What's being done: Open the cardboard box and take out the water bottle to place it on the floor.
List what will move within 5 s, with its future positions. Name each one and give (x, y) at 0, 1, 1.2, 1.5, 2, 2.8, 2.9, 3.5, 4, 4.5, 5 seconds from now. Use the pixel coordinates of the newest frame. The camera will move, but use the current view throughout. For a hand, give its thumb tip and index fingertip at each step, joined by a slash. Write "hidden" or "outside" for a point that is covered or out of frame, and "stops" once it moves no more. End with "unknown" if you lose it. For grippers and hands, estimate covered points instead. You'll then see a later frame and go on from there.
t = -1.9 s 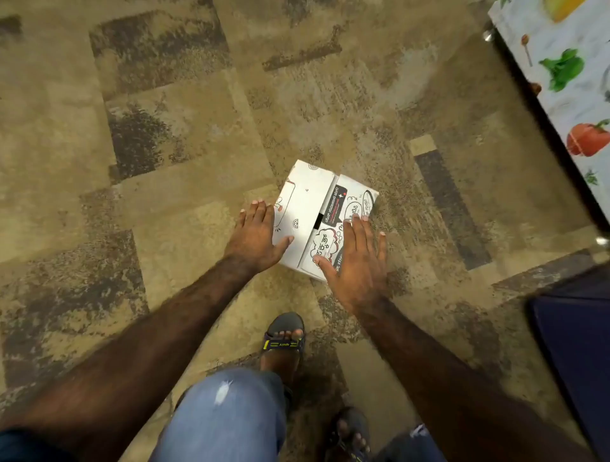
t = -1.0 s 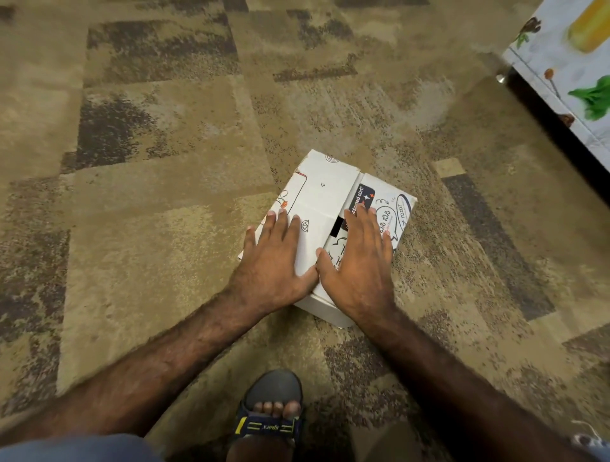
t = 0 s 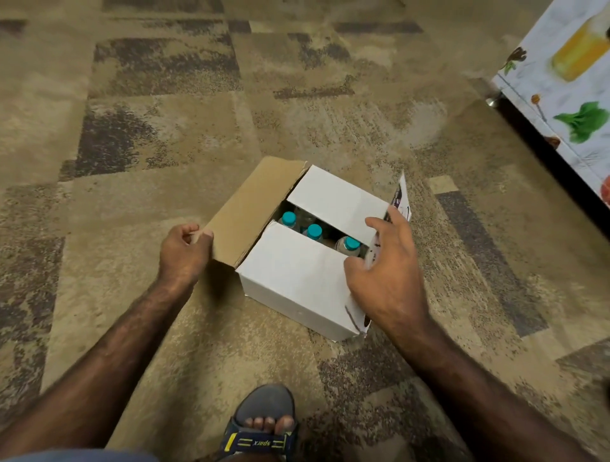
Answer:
white cardboard box: (315, 248) (336, 252) (333, 251) (331, 253) (315, 272) (320, 265) (320, 265) (324, 276) stops
teal-capped water bottle: hidden hidden hidden (272, 276) (272, 276) (272, 276) (272, 276) (276, 280) (282, 271) (434, 221) (520, 267)
teal-capped water bottle: hidden hidden hidden (308, 267) (308, 267) (308, 267) (308, 267) (308, 268) (320, 267) (518, 224) (559, 287)
left hand: (211, 230)/(202, 228) (309, 249)/(300, 239) (306, 233)/(303, 223) (276, 280)/(282, 256) (246, 365)/(252, 334) (272, 310)/(275, 278) (272, 298)/(273, 269) (282, 273)/(272, 252) (293, 263)/(282, 248) (460, 209)/(447, 191) (540, 255)/(539, 242)
right hand: (360, 261)/(373, 219) (398, 283)/(402, 256) (387, 257)/(392, 228) (381, 257)/(383, 226) (409, 218)/(405, 201) (402, 197)/(404, 185) (401, 196)/(401, 186) (304, 262)/(307, 236) (324, 258)/(325, 232) (506, 207)/(518, 176) (553, 276)/(568, 261)

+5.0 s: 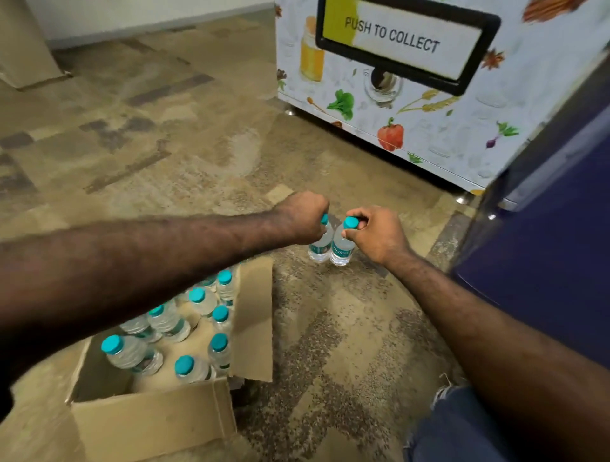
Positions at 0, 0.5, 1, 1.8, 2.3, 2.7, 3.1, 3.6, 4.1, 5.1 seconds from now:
teal-capped water bottle: (320, 241) (326, 264) (326, 265) (327, 255) stops
teal-capped water bottle: (344, 242) (355, 262) (346, 264) (328, 267) stops
teal-capped water bottle: (193, 370) (193, 370) (193, 370) (193, 370) (193, 366) (185, 354) (186, 299) (282, 268) (321, 286) (312, 282)
teal-capped water bottle: (220, 353) (220, 353) (220, 353) (220, 353) (219, 354) (215, 346) (217, 299) (314, 263) (342, 278) (327, 286)
left hand: (324, 226)/(321, 216) (326, 248)/(327, 241) (332, 253)/(333, 237) (222, 319)/(212, 307) (203, 360)/(194, 341) (200, 340)/(191, 321) (200, 280)/(191, 267) (294, 250)/(287, 241) (328, 271)/(325, 266) (284, 264)/(280, 255)
right hand: (346, 233)/(350, 217) (362, 255)/(360, 242) (351, 256)/(353, 236) (207, 321)/(206, 303) (209, 354)/(204, 336) (207, 340)/(204, 323) (227, 280)/(224, 264) (320, 248)/(322, 238) (344, 270)/(349, 259) (297, 259)/(299, 246)

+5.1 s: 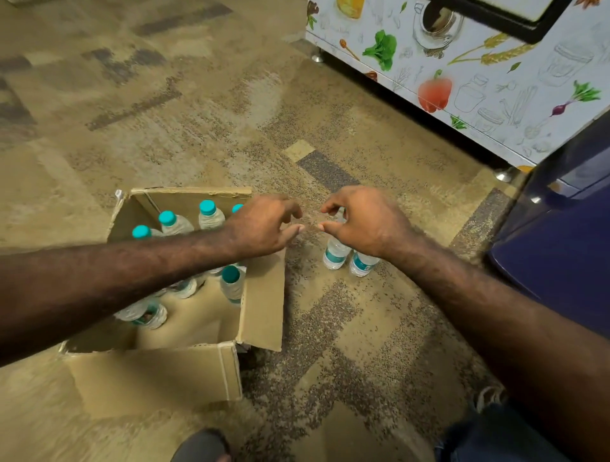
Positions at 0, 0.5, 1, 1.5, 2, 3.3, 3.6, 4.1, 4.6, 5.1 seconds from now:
teal-capped water bottle: hidden (210, 261) (210, 263) (199, 225) (283, 214) (321, 227) stops
teal-capped water bottle: (234, 285) (227, 287) (228, 288) (218, 258) (315, 237) (346, 273) stops
teal-capped water bottle: (183, 287) (183, 287) (183, 287) (183, 287) (183, 287) (183, 287) (183, 287) (152, 277) (154, 279) (186, 220)
teal-capped water bottle: (223, 252) (223, 252) (223, 252) (223, 252) (223, 252) (223, 252) (223, 252) (226, 253) (225, 256) (236, 223)
left hand: (303, 226)/(298, 216) (214, 251)/(209, 236) (206, 257)/(208, 238) (207, 206)/(187, 201) (293, 194)/(274, 189) (316, 212)/(311, 195) (237, 193)/(231, 191) (171, 267)/(163, 250) (166, 267)/(163, 250) (211, 189)/(199, 174)
right hand: (319, 222)/(323, 207) (218, 273)/(218, 251) (220, 279)/(225, 262) (216, 244)/(223, 227) (318, 216)/(325, 204) (333, 250)/(332, 228) (263, 239)/(260, 217) (230, 245)/(233, 222) (231, 244)/(228, 226) (260, 188)/(262, 169)

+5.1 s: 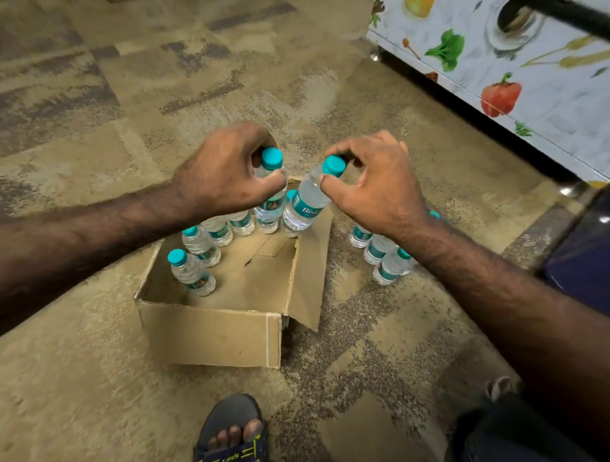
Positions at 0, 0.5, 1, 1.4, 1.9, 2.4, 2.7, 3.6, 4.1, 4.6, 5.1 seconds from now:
teal-capped water bottle: (271, 189) (361, 225) (373, 253) (372, 255) (365, 251) stops
teal-capped water bottle: (311, 197) (420, 229) (445, 278) (431, 280) (422, 271) stops
teal-capped water bottle: (268, 224) (268, 224) (268, 224) (268, 224) (268, 224) (268, 224) (265, 206) (288, 153) (386, 169) (392, 187) (388, 196)
teal-capped water bottle: (292, 197) (292, 197) (292, 197) (292, 197) (292, 197) (292, 197) (287, 212) (327, 152) (420, 165) (424, 194) (418, 203)
left hand: (285, 167)/(274, 154) (369, 207)/(359, 197) (378, 245)/(371, 240) (384, 247)/(377, 236) (357, 228)/(347, 213) (271, 201)/(269, 178) (265, 206)/(267, 183) (300, 131)/(293, 118) (395, 154)/(388, 150) (398, 183)/(397, 171) (386, 193)/(393, 178)
right hand: (330, 171)/(332, 154) (424, 200)/(429, 191) (440, 262)/(456, 253) (427, 268)/(436, 260) (390, 231)/(400, 220) (299, 207)/(304, 188) (289, 209)/(296, 190) (337, 114)/(346, 112) (427, 136)/(438, 130) (426, 183)/(432, 178) (415, 195)/(421, 186)

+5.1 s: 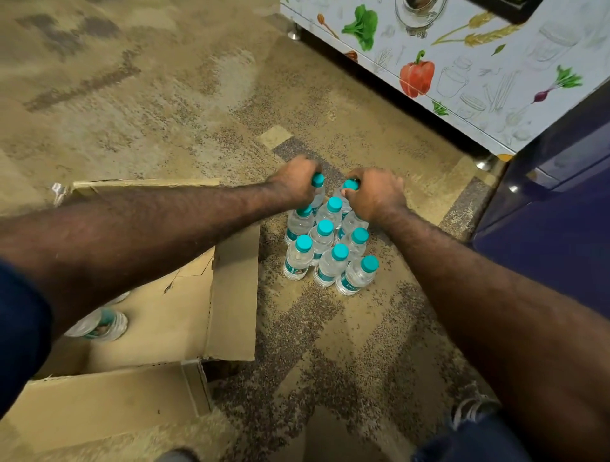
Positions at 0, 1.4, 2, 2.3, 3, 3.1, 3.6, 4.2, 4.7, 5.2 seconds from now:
teal-capped water bottle: hidden (98, 256) (111, 259) (113, 225) (265, 161) (273, 165) (289, 195) (286, 206) stops
teal-capped water bottle: hidden (120, 238) (137, 250) (148, 229) (348, 146) (366, 146) (384, 187) (372, 205) stops
left hand: (313, 189)/(318, 171) (94, 247)/(95, 222) (109, 244)/(102, 223) (115, 199)/(103, 181) (267, 133)/(256, 120) (278, 138)/(268, 126) (296, 178)/(292, 168) (297, 196)/(296, 178) (249, 185)/(243, 169) (79, 236)/(77, 227)
right hand: (343, 188)/(348, 177) (134, 247)/(110, 200) (144, 248)/(135, 227) (151, 209)/(158, 191) (349, 117)/(364, 106) (372, 117)/(387, 106) (388, 165)/(400, 155) (373, 200)/(381, 188) (349, 175)/(339, 150) (129, 254)/(108, 231)

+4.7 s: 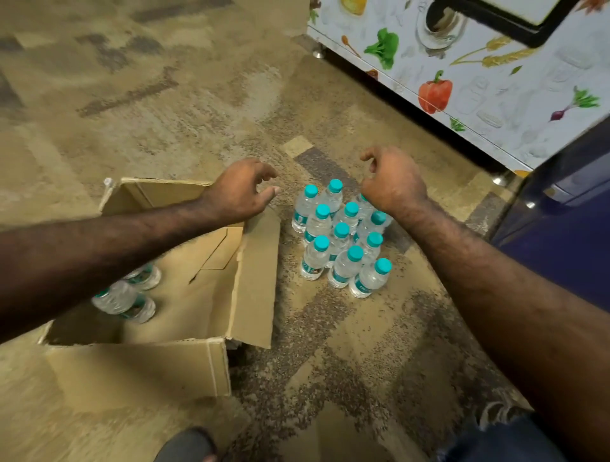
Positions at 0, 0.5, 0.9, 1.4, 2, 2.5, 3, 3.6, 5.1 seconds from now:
teal-capped water bottle: (144, 276) (144, 276) (125, 253) (127, 258) (148, 239) (238, 195) (288, 214) (296, 237) hidden
teal-capped water bottle: (124, 301) (124, 301) (117, 303) (126, 311) (181, 266) (293, 190) (393, 188) (398, 231) hidden
left hand: (274, 187)/(269, 172) (125, 224)/(122, 216) (96, 246)/(112, 228) (110, 272)/(130, 247) (144, 228)/(139, 215) (240, 170)/(231, 160) (301, 193)/(291, 187) (312, 226)/(306, 214) (515, 73)/(431, 66)
right hand: (366, 182)/(357, 158) (166, 241)/(150, 220) (99, 313)/(81, 283) (107, 314)/(97, 292) (181, 252)/(163, 236) (299, 168)/(296, 139) (413, 159)/(415, 145) (416, 221)/(408, 209) (571, 70)/(564, 71)

